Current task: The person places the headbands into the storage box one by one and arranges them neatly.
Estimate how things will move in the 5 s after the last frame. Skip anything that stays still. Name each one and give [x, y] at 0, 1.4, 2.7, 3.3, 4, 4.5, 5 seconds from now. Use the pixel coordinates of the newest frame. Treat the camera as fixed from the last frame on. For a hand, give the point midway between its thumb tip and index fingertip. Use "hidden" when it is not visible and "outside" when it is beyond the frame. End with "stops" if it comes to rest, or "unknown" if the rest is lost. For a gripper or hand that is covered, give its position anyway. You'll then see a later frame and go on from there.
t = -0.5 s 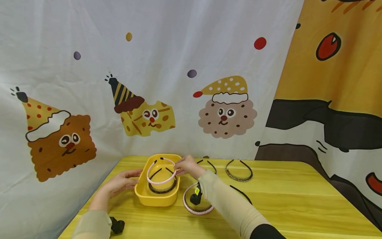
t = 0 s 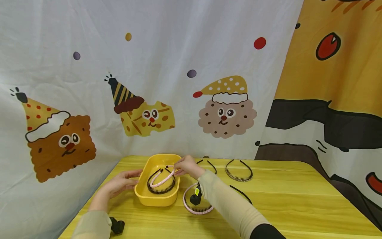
right hand: [175, 167] [210, 166] [249, 188] [251, 190] [248, 195] [248, 197] [248, 199]

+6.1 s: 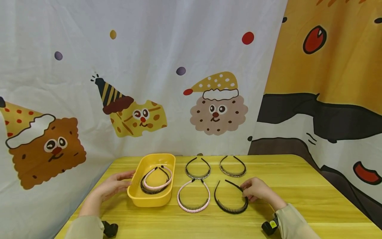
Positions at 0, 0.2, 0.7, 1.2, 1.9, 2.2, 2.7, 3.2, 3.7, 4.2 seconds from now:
black toothed headband: [231, 197] [231, 197] [232, 195] [233, 195] [232, 193] [232, 190] [232, 187] [233, 184] [230, 180] [227, 178]
right hand: [243, 192] [243, 193] [245, 190] [244, 190] [244, 187] [245, 185] [246, 182] [246, 179] [244, 174] [240, 172]

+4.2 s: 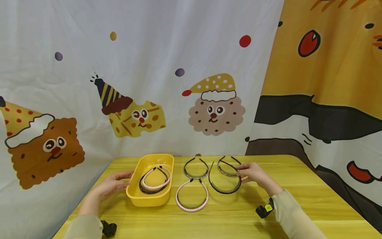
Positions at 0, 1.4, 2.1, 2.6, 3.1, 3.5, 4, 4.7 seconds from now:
black toothed headband: [225, 177] [209, 173] [200, 172] [194, 170] [188, 170] [182, 170] [176, 168] [170, 166]
right hand: [237, 171] [222, 167] [212, 164] [206, 163] [199, 163] [194, 163] [189, 161] [183, 159]

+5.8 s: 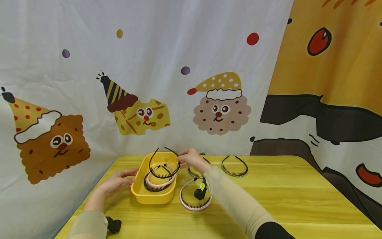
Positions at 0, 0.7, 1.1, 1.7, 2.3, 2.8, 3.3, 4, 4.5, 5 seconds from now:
black toothed headband: [164, 163] [160, 163] [159, 163] [158, 165] [159, 165] [159, 167] [160, 175] stops
right hand: [177, 158] [174, 158] [172, 158] [170, 160] [171, 161] [172, 162] [173, 162] [183, 150] [204, 144] [225, 142]

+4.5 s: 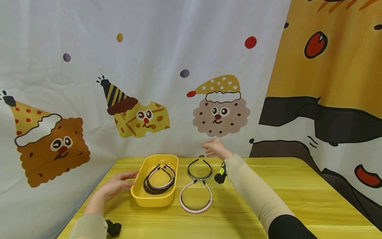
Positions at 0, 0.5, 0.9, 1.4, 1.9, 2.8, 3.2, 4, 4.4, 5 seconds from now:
right hand: [204, 146] [225, 144] [239, 149] [247, 159] [248, 167] [246, 171] [247, 170] [251, 169] stops

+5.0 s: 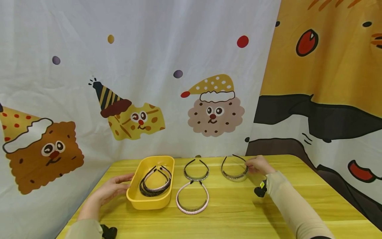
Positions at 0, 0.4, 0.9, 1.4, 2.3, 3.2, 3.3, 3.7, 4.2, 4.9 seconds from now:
gray-brown toothed headband: [235, 167] [235, 164] [233, 162] [230, 162] [226, 162] [220, 161] [220, 161] [216, 161] [212, 160] [205, 161]
right hand: [247, 165] [247, 162] [246, 160] [243, 159] [239, 159] [233, 158] [232, 157] [229, 156] [225, 156] [218, 156]

